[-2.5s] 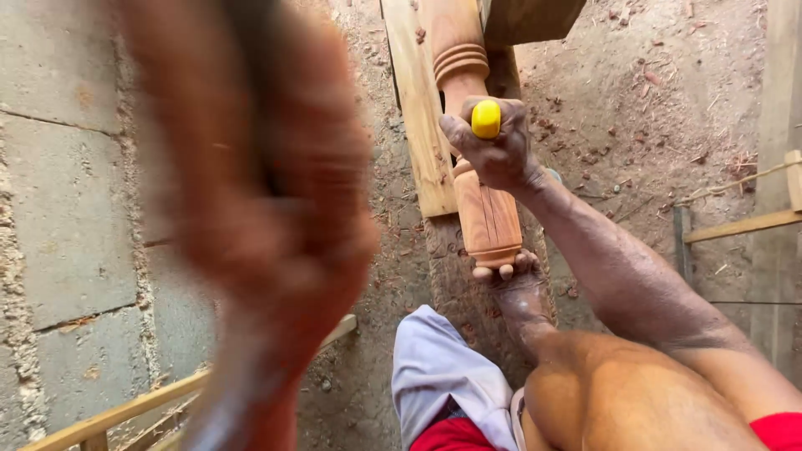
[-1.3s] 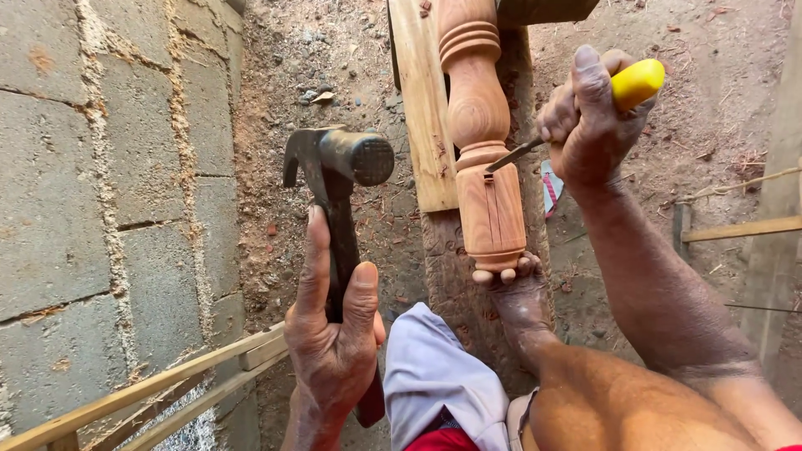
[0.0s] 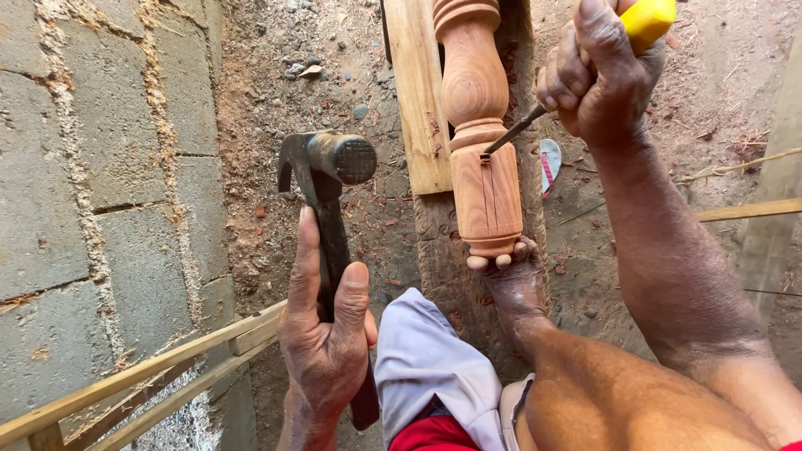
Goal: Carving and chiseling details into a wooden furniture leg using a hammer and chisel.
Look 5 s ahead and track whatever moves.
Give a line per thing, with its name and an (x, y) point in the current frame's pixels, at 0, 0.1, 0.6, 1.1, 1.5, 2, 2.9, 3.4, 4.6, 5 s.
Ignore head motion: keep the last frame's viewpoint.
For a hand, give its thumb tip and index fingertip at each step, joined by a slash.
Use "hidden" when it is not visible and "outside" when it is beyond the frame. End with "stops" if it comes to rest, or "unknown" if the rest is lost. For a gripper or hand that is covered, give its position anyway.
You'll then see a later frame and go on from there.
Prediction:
black claw hammer: (330, 228) (330, 228) (333, 233) (335, 234) (325, 209) (447, 131) (448, 22) (366, 234) (387, 253) (409, 307)
yellow-handled chisel: (639, 28) (637, 28) (531, 54) (533, 44) (497, 89) (489, 103) (487, 110) (505, 234) (534, 115) (618, 83)
left hand: (360, 278)/(306, 218) (360, 278)/(307, 218) (361, 278)/(309, 221) (362, 275)/(310, 219) (361, 267)/(295, 197) (441, 211)/(422, 139) (443, 221)/(443, 139) (395, 290)/(341, 227) (420, 286)/(385, 250) (424, 328)/(395, 291)
right hand: (597, 7)/(589, 47) (596, 7)/(590, 46) (491, 45)/(505, 78) (456, 74)/(482, 98) (446, 91)/(473, 115) (438, 109)/(454, 124) (443, 109)/(458, 123) (468, 199)/(493, 212) (504, 132)/(522, 120) (532, 89)/(547, 119)

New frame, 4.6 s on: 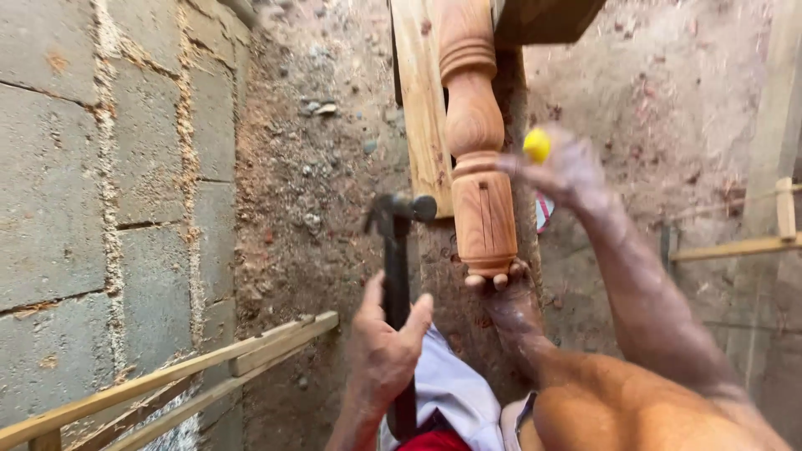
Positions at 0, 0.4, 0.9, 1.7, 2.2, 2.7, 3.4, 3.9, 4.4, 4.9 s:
black claw hammer: (396, 269) (414, 324) (402, 303) (399, 298) (389, 293) (384, 193) (469, 150) (460, 138) (427, 205) (387, 287)
yellow-handled chisel: (536, 145) (612, 120) (567, 80) (571, 73) (520, 80) (485, 180) (498, 129) (490, 137) (520, 59) (546, 156)
left hand: (427, 302)/(394, 267) (428, 345)/(401, 308) (422, 321)/(385, 279) (420, 320)/(380, 276) (413, 314)/(369, 270) (406, 257)/(353, 181) (461, 213)/(456, 149) (466, 219)/(455, 148) (446, 256)/(416, 189) (407, 321)/(369, 266)
right hand: (508, 160)/(525, 149) (534, 123)/(548, 150) (534, 60)/(532, 79) (535, 54)/(536, 81) (467, 90)/(475, 113) (464, 118)/(470, 135) (451, 121)/(472, 142) (455, 130)/(480, 146) (468, 164)/(495, 170) (500, 136)/(532, 132)

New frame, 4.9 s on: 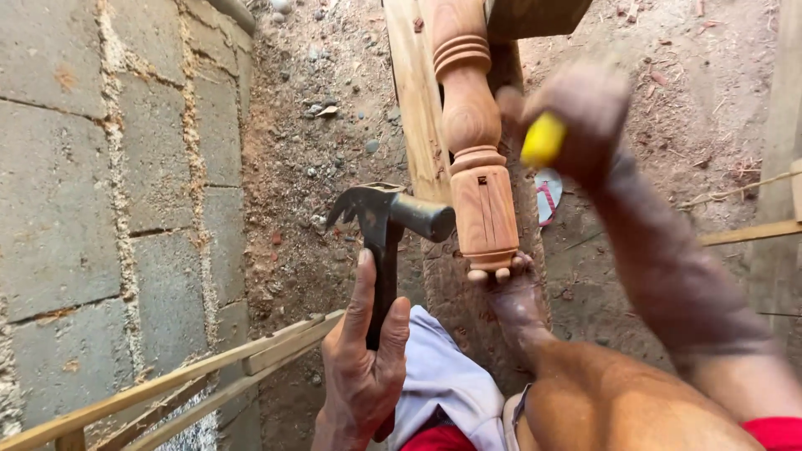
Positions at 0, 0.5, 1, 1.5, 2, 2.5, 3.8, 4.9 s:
black claw hammer: (383, 276) (411, 291) (419, 291) (426, 291) (426, 291) (426, 291) (437, 328) hidden
yellow-handled chisel: (543, 140) (535, 139) (511, 173) (505, 172) (513, 165) (526, 155) (621, 49) (511, 164)
turned wooden furniture leg: (472, 123) (472, 123) (481, 130) (481, 121) (473, 114) (482, 104) (480, 128) (480, 113)
left hand: (403, 308)/(364, 254) (422, 311)/(389, 271) (501, 262)/(438, 234) (513, 239)/(464, 231) (518, 234)/(465, 224) (524, 240)/(465, 224) (439, 360)/(419, 335) (491, 274)/(438, 238)
right hand: (494, 122)/(528, 117) (502, 141)/(524, 146) (475, 198)/(495, 172) (472, 198)/(499, 168) (475, 190)/(476, 165) (485, 188)/(488, 169) (581, 34)/(572, 63) (476, 185)/(505, 161)

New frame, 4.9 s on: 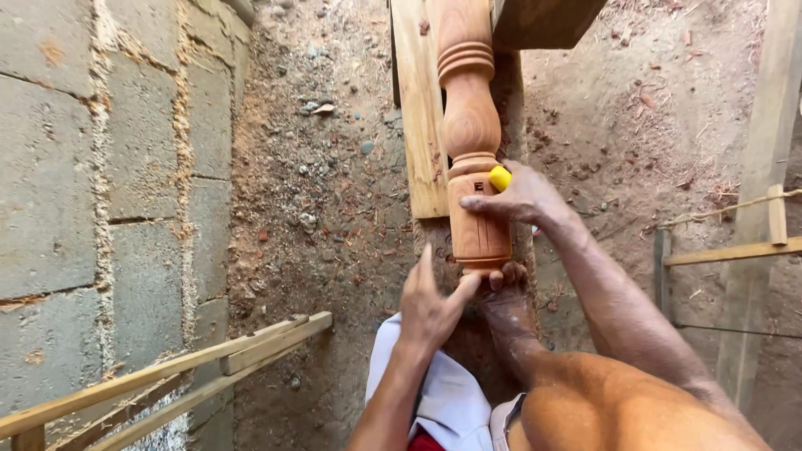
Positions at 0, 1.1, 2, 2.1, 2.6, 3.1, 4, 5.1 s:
black claw hammer: hidden (428, 327) (432, 329) (432, 329) (414, 322) (439, 159) (321, 93) (387, 286)
yellow-handled chisel: (500, 178) (583, 104) (569, 71) (568, 70) (501, 79) (491, 110) (497, 122) (509, 277)
left hand: (478, 285)/(426, 248) (445, 333)/(409, 304) (428, 356)/(425, 314) (428, 355)/(425, 314) (426, 332)/(408, 291) (441, 223)/(413, 154) (439, 156)/(438, 85) (402, 317)/(367, 265)
right hand: (466, 198)/(494, 175) (540, 97)/(547, 120) (532, 57)/(535, 82) (532, 56)/(532, 79) (457, 88)/(471, 108) (462, 117)/(466, 124) (461, 121)/(476, 147) (470, 268)/(491, 270)

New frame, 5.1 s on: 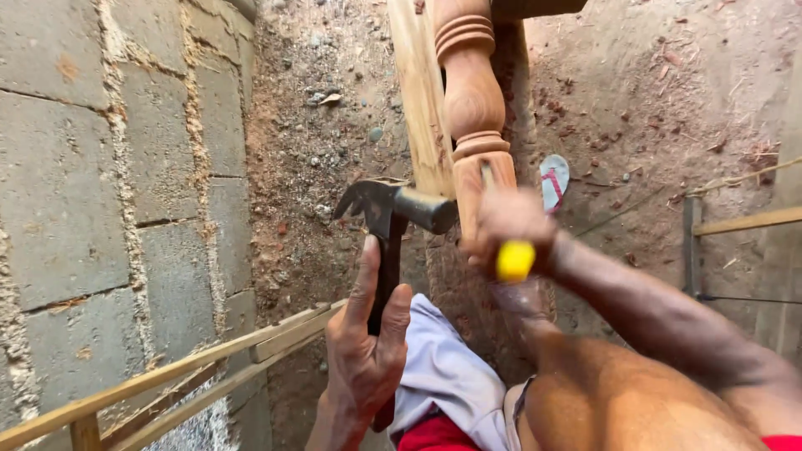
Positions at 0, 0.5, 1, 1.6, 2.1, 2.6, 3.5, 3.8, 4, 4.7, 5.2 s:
black claw hammer: (387, 269) (414, 287) (424, 361) (411, 288) (411, 288) (435, 300) (429, 301) (435, 299) (442, 297) (413, 267) (389, 245)
yellow-handled chisel: (514, 261) (502, 173) (515, 162) (500, 173) (535, 141) (567, 57) (488, 74) (475, 89) (533, 47) (530, 50) (509, 65)
left hand: (402, 300)/(366, 248) (433, 301)/(401, 267) (474, 286)/(422, 254) (505, 234)/(452, 221) (495, 269)/(439, 233) (427, 332)/(432, 289) (429, 329)/(436, 287) (438, 323)/(441, 283) (442, 320)/(439, 281) (432, 286)/(401, 243) (406, 267)/(373, 224)
right hand: (473, 252)/(496, 254) (476, 195)/(508, 149) (494, 156)/(509, 174) (467, 196)/(483, 177) (506, 150)/(519, 155) (523, 48)/(536, 71) (498, 49)/(495, 64) (478, 52)/(479, 70) (470, 53)/(479, 75) (491, 46)/(495, 70) (471, 65)/(483, 87)

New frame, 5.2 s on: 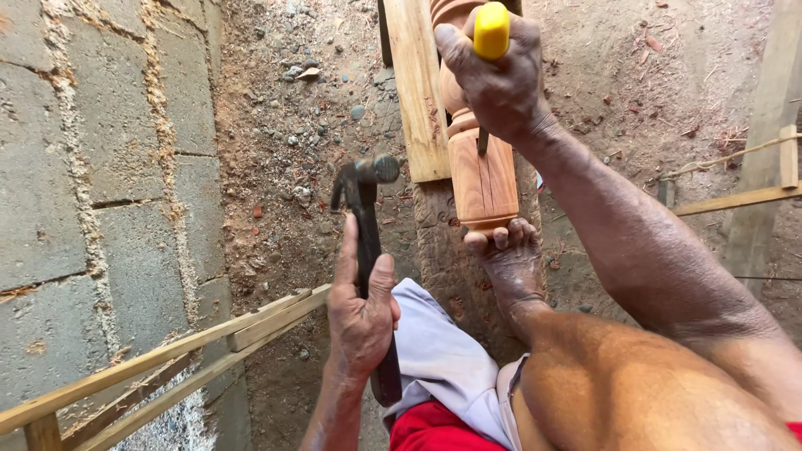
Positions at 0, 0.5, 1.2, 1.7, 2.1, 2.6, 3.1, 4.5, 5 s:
black claw hammer: (367, 241) (442, 133) (392, 127) (441, 115) (466, 120) (451, 123) (419, 89) (363, 246) (352, 237)
yellow-handled chisel: (491, 33) (484, 85) (508, 56) (488, 86) (498, 87) (489, 100) (464, 106) (523, 15) (501, 8)
left hand: (387, 263)/(348, 217) (438, 179)/(421, 104) (407, 187)/(362, 104) (438, 159)/(426, 77) (446, 141)/(438, 67) (442, 152)/(448, 79) (422, 150)/(409, 67) (385, 273)/(345, 216) (378, 263)/(334, 209)
right hand: (449, 34)/(462, 59) (449, 71)/(453, 84) (465, 46)/(470, 77) (445, 73)/(461, 102) (451, 79)/(467, 103) (452, 82)/(466, 105) (434, 53)/(433, 67) (477, 8)/(480, 33) (425, 50)/(443, 70)

